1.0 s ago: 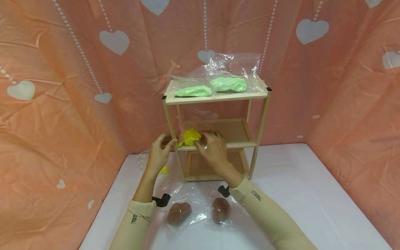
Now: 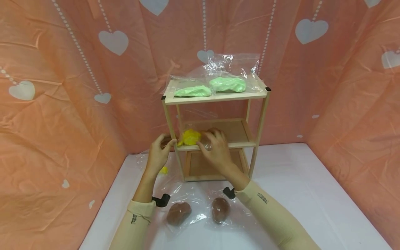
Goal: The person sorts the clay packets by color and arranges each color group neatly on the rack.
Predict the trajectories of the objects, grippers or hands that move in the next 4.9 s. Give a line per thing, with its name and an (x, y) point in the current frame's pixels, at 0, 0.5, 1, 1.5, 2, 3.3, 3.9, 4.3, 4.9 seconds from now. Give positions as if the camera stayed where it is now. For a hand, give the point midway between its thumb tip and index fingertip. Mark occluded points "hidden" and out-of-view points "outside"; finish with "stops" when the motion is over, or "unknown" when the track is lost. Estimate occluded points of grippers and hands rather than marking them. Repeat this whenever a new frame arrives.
left hand: (173, 138) (173, 138) (173, 138) (173, 138) (173, 138) (148, 163) (147, 169) (147, 170) (147, 173)
right hand: (197, 138) (210, 142) (239, 136) (263, 124) (258, 121) stops

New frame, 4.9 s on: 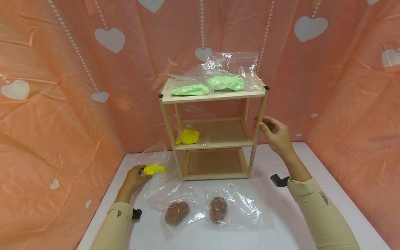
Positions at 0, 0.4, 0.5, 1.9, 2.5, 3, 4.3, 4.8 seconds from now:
bag of yellow clay: (154, 169) (154, 172) (154, 173) (145, 164) (149, 165) (169, 166) (213, 153) (217, 143)
left hand: (146, 172) (144, 174) (143, 175) (133, 165) (135, 169) (154, 169) (201, 151) (204, 143)

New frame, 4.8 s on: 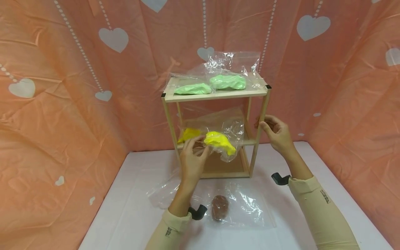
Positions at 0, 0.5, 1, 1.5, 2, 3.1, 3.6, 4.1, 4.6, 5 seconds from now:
bag of yellow clay: (219, 142) (223, 135) (226, 131) (228, 132) stops
bag of brown clay: (219, 208) (219, 208) (219, 208) (219, 208) (219, 208) (219, 208) (219, 208) (221, 210) (222, 212) (224, 217)
left hand: (206, 141) (209, 134) (213, 132) (215, 132) (215, 133) (214, 165) (216, 188) unknown

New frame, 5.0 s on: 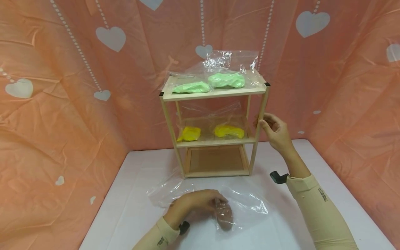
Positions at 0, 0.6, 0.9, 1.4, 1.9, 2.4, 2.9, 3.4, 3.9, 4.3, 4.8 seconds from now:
bag of brown clay: (224, 216) (224, 220) (227, 221) (230, 221) (230, 210) (226, 189) (226, 175) (230, 169) (228, 166) (230, 165) (230, 163)
left hand: (218, 209) (218, 213) (219, 217) (221, 217) (220, 207) (216, 187) (217, 174) (220, 170) (219, 167) (221, 166) (222, 164)

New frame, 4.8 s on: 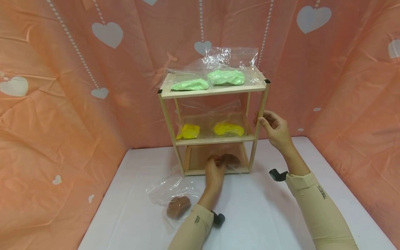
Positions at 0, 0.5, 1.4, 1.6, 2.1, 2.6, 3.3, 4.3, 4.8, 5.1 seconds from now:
left hand: (221, 162) (221, 162) (222, 162) (223, 162) (220, 163) (214, 166) (199, 170) (174, 190) (173, 201) (172, 206)

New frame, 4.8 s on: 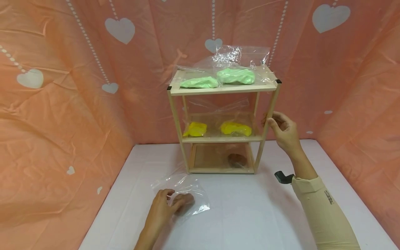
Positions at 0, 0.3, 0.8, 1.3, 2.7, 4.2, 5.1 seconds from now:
bag of brown clay: (183, 203) (182, 204) (182, 203) (181, 202) (170, 192) (203, 193) (219, 176)
left hand: (177, 197) (176, 202) (178, 206) (176, 204) (162, 192) (191, 191) (206, 176)

